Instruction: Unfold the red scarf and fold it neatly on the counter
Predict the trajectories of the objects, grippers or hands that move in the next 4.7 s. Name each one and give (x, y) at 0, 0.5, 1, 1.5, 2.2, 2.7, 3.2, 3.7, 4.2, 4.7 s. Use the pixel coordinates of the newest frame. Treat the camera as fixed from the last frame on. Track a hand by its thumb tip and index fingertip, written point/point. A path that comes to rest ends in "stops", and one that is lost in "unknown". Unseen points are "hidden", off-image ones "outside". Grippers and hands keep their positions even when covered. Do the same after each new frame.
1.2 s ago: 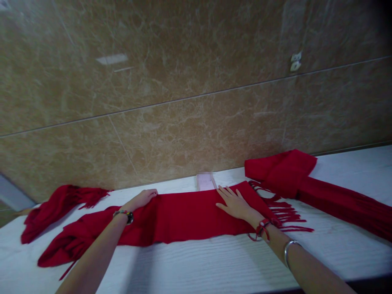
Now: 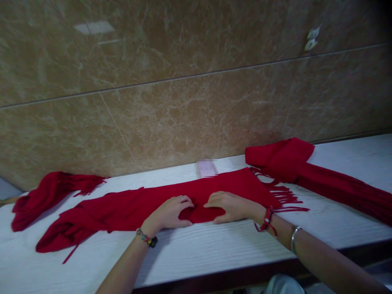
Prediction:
left hand: (192, 225)/(196, 208) (195, 221)/(197, 202) (189, 207)/(191, 203) (192, 208)/(193, 205) (191, 208)/(193, 209) (183, 219)/(188, 219) (142, 216)/(150, 213) (156, 232)/(161, 218) (187, 216)/(193, 213) (189, 208)/(190, 195)
right hand: (214, 222)/(203, 208) (213, 204)/(206, 201) (215, 210)/(208, 204) (216, 204)/(210, 202) (215, 208)/(216, 212) (221, 215)/(217, 219) (225, 217)/(221, 223) (223, 219)/(218, 223) (211, 227)/(207, 228) (211, 217)/(202, 210)

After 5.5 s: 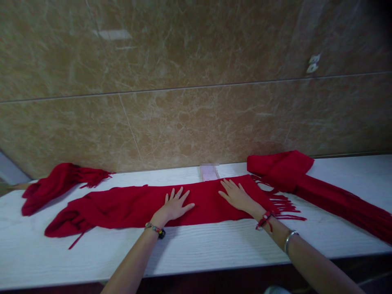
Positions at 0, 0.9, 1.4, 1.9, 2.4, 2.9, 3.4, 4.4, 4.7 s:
red fringed scarf: (160, 202) (170, 205) (166, 206) (168, 207) (170, 206) (168, 196) (166, 201) (156, 195) (160, 200)
left hand: (195, 205)/(190, 191) (176, 190)/(171, 182) (170, 190)/(165, 184) (169, 190)/(165, 184) (169, 189)/(166, 184) (177, 219)/(178, 205) (145, 211)/(153, 207) (78, 184)/(84, 184) unknown
right hand: (220, 192)/(220, 183) (194, 209)/(190, 194) (188, 219)/(182, 203) (190, 232)/(180, 212) (194, 219)/(181, 219) (194, 213)/(188, 214) stops

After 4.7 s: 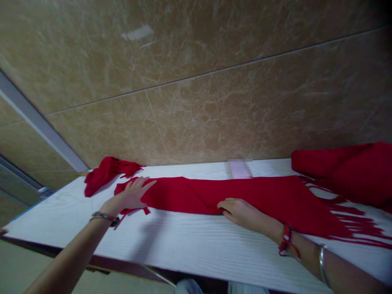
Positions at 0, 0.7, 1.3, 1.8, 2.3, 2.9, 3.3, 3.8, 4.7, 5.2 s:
red fringed scarf: (187, 195) (194, 194) (196, 202) (186, 192) (196, 204) (186, 203) (185, 201) (183, 204) (190, 199) (189, 198)
right hand: (225, 211)/(219, 212) (223, 213)/(221, 215) (230, 223)/(223, 212) (265, 214)/(256, 199) (242, 213)/(236, 194) (201, 215)/(198, 198) (200, 214)/(198, 198) (201, 215)/(198, 199) (200, 218)/(189, 206) (200, 214)/(190, 203)

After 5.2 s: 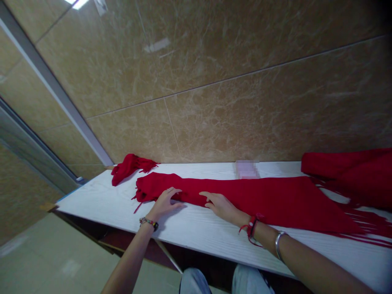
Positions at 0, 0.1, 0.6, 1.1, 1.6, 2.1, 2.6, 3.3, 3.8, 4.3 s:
left hand: (182, 203)/(182, 192) (181, 203)/(182, 193) (173, 197)/(179, 194) (178, 200)/(183, 199) (178, 199)/(183, 196) (179, 199)/(182, 199) (180, 199)/(182, 199) (178, 200)/(185, 200) (181, 191)/(186, 186) (186, 185)/(188, 181)
right hand: (207, 204)/(198, 194) (207, 203)/(200, 193) (205, 206)/(205, 207) (202, 207)/(199, 207) (199, 202)/(196, 205) (190, 205)/(189, 202) (188, 203)/(188, 203) (190, 209)/(189, 211) (192, 215)/(190, 216) (191, 215)/(189, 216)

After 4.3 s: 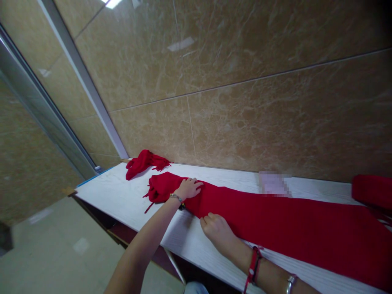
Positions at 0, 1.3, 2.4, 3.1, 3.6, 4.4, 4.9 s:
red fringed scarf: (213, 200) (208, 202) (202, 199) (195, 197) (194, 199) (213, 202) (212, 198)
left hand: (200, 190)/(203, 185) (200, 189)/(200, 182) (156, 180)/(151, 174) (134, 173)/(139, 165) (187, 201)/(187, 190) (209, 201)/(210, 192) (233, 201)/(232, 191)
right hand: (206, 226)/(203, 226) (223, 203)/(222, 191) (216, 212)/(215, 195) (199, 211)/(200, 198) (202, 213)/(203, 199) (237, 217)/(233, 201) (243, 222)/(238, 204)

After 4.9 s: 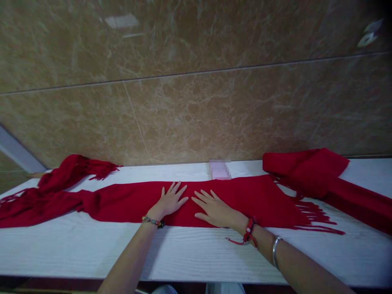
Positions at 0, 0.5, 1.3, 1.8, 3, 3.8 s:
red fringed scarf: (165, 200) (167, 202) (158, 206) (161, 205) (163, 204) (156, 200)
left hand: (187, 197)/(187, 186) (169, 189)/(162, 184) (161, 194)/(157, 190) (173, 199)/(170, 189) (174, 202)/(175, 191) (162, 206)/(164, 203)
right hand: (194, 215)/(191, 198) (195, 214)/(192, 198) (193, 218)/(187, 204) (194, 216)/(189, 203) (185, 235)/(182, 223) (178, 216)/(174, 213)

